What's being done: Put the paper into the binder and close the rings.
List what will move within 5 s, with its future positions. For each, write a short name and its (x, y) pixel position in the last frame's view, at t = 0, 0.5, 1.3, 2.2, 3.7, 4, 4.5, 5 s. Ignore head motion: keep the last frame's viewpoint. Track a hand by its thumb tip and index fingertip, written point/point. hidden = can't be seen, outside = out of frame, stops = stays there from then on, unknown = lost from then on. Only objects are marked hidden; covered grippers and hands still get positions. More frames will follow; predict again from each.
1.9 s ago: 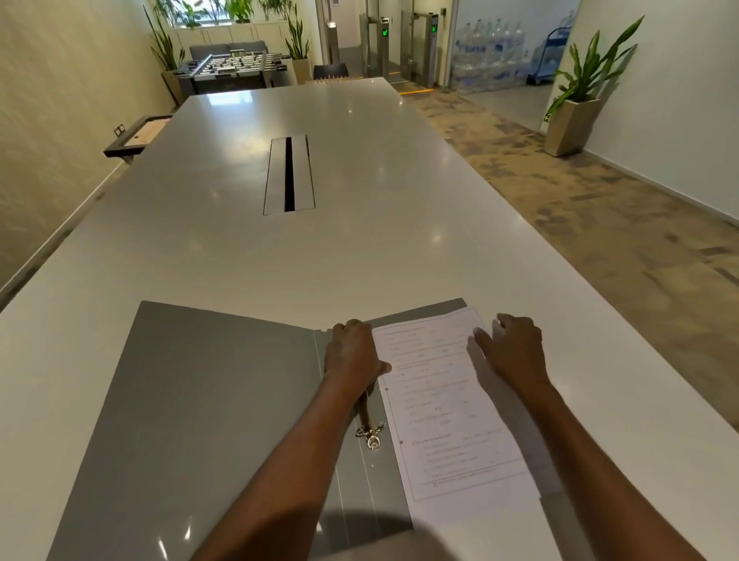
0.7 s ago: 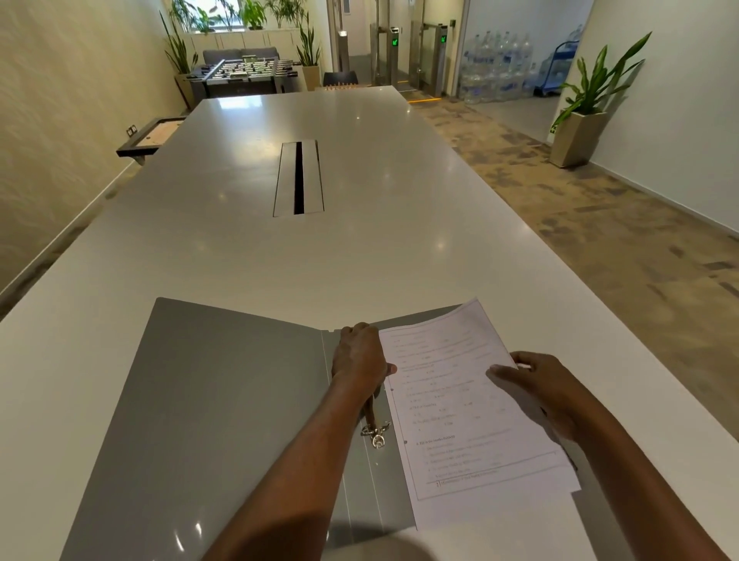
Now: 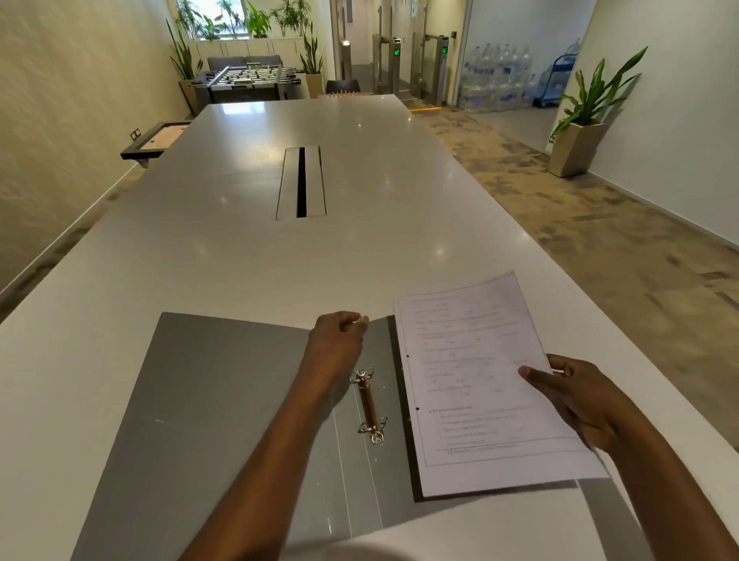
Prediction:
stack of printed white papers: (483, 385) (446, 384) (438, 383) (436, 376) (440, 385) (440, 386) (446, 391) (437, 400)
left hand: (364, 318)/(368, 324) (367, 350)/(366, 352) (360, 366)/(359, 363) (360, 368)/(358, 367) (366, 418)/(367, 425) (367, 423)/(369, 428) (377, 418)/(372, 427) (364, 402)/(361, 416)
right hand: (520, 369)/(516, 363) (488, 359)/(484, 346) (475, 353)/(471, 340) (469, 344)/(468, 328) (474, 357)/(471, 342) (475, 355)/(473, 342) (481, 363)/(479, 347) (475, 374)/(474, 363)

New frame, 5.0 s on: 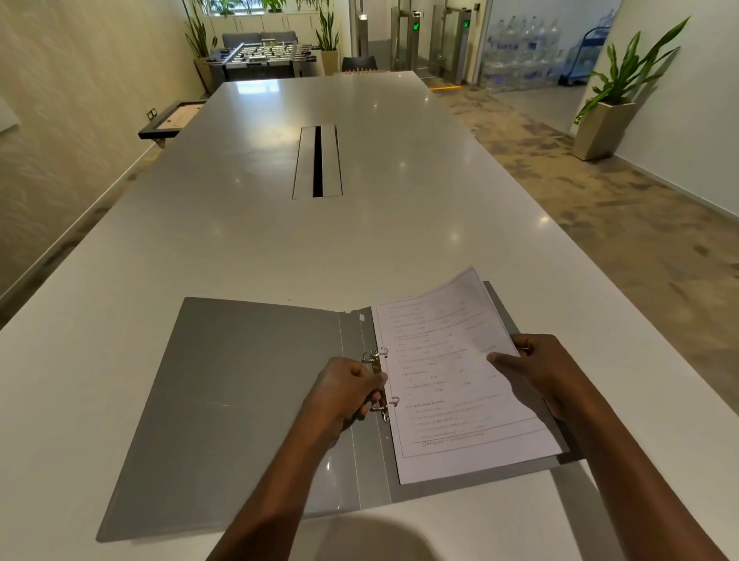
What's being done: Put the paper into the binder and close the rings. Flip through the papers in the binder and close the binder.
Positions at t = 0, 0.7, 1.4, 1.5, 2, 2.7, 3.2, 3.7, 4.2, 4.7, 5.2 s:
stack of printed white papers: (453, 379) (451, 383) (452, 386) (452, 386) (452, 386) (452, 386) (452, 386) (452, 386) (452, 386) (452, 386) (458, 394)
gray ring binder: (363, 400) (363, 400) (363, 400) (363, 400) (363, 400) (363, 400) (360, 402) (375, 422) (382, 438) stops
left hand: (380, 379)/(376, 393) (361, 347)/(366, 339) (363, 355)/(371, 353) (362, 357)/(369, 354) (368, 357)/(366, 355) (374, 355)/(374, 355) (379, 352)/(382, 371) (383, 368)/(382, 399) (382, 379)/(388, 397) (413, 391)/(400, 361) (413, 397)/(399, 359)
right hand: (492, 356)/(491, 345) (490, 347)/(502, 342) (405, 336)/(401, 327) (391, 343)/(385, 334) (392, 356)/(389, 347) (389, 359)/(384, 351) (435, 371)/(437, 352) (490, 448)/(541, 420) (505, 465)/(567, 433) (504, 460)/(562, 434) (528, 433)/(578, 415)

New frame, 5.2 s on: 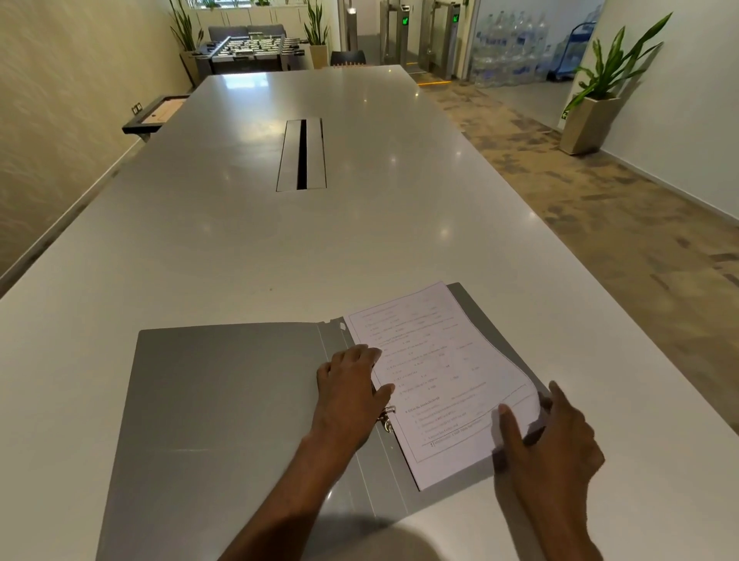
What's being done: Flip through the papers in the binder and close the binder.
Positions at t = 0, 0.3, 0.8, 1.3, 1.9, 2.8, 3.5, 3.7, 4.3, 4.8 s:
stack of printed white papers: (438, 379) (438, 378) (409, 373) (390, 401) (389, 404) (387, 398) stops
left hand: (391, 380)/(377, 345) (384, 374)/(377, 342) (273, 312)/(310, 342) (271, 380)/(280, 383) (269, 380)/(278, 383) (267, 380)/(277, 382) (268, 379)/(276, 374) (259, 374)/(276, 380) (269, 371)/(281, 381) (270, 376)/(278, 381)
right hand: (500, 412)/(547, 394) (528, 401)/(534, 395) (352, 452)/(350, 444) (426, 406)/(432, 380) (523, 427)/(540, 399) (537, 409)/(540, 407) (448, 390)/(450, 390) (338, 420)/(339, 408) (305, 445)/(316, 433) (501, 434)/(530, 415)

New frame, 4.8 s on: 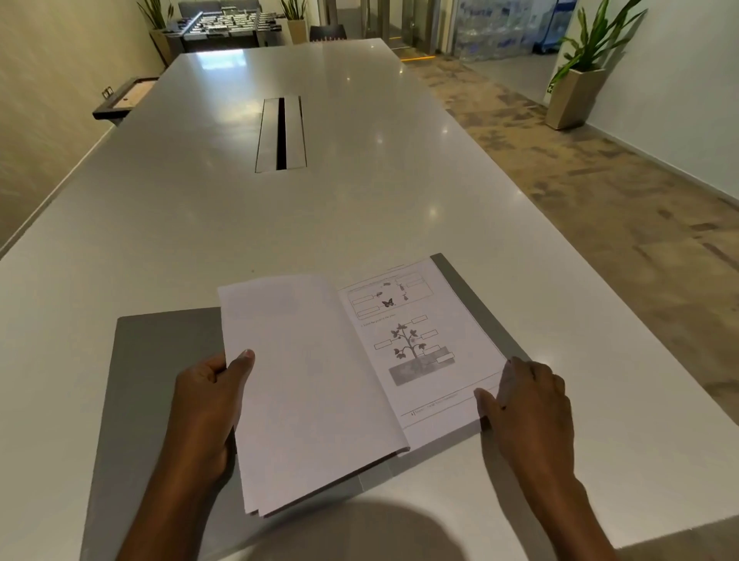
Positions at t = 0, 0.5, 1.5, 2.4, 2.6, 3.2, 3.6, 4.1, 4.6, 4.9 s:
stack of printed white papers: (371, 374) (373, 369) (368, 369) (365, 374) (365, 375) (355, 369) (324, 370) (296, 376) (289, 379) (315, 353)
left hand: (251, 351)/(260, 356) (248, 352)/(258, 355) (251, 352)/(245, 347) (256, 354)/(249, 345) (258, 353)/(249, 346) (252, 348)/(247, 345) (242, 348)/(245, 347) (231, 337)/(250, 343) (241, 342)/(250, 342) (271, 287)/(310, 306)
right hand: (481, 398)/(508, 379) (510, 383)/(510, 377) (244, 461)/(262, 429) (477, 410)/(526, 381) (476, 408)/(524, 378) (506, 367)/(514, 374) (414, 359)/(423, 355) (252, 441)/(262, 414) (275, 390)/(284, 387) (338, 302)/(336, 294)

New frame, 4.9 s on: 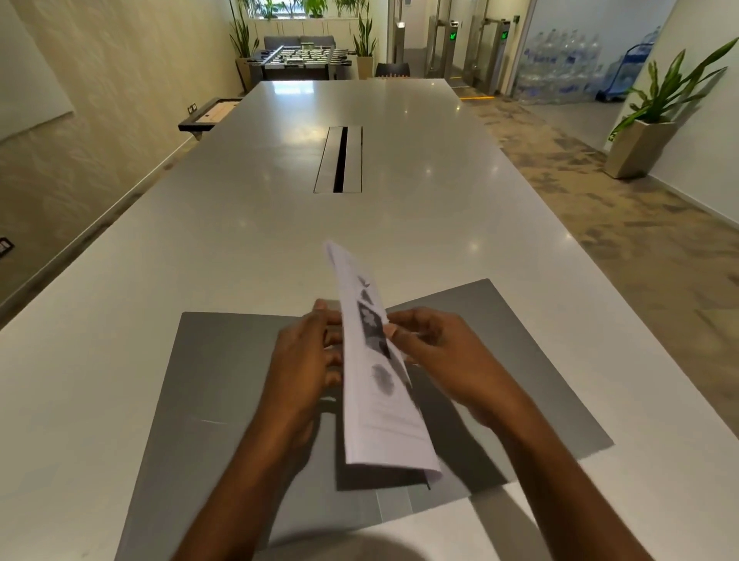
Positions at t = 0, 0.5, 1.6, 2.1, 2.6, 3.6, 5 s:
stack of printed white papers: (375, 376) (470, 368) (436, 399) (436, 399) hidden hidden hidden
gray ring binder: (385, 400) (385, 400) (358, 404) (378, 398) (417, 381) (389, 375) (339, 317)
left hand: (327, 305)/(359, 328) (323, 311)/(339, 314) (150, 282)/(193, 290) (310, 343)/(333, 321) (378, 368)/(379, 333) (382, 376)/(374, 332) (345, 303)/(335, 271)
right hand: (386, 328)/(383, 319) (491, 301)/(477, 325) (527, 384)/(529, 372) (496, 407)/(498, 394) (551, 343)/(542, 325) (393, 409)/(401, 364) (353, 312)/(370, 292)

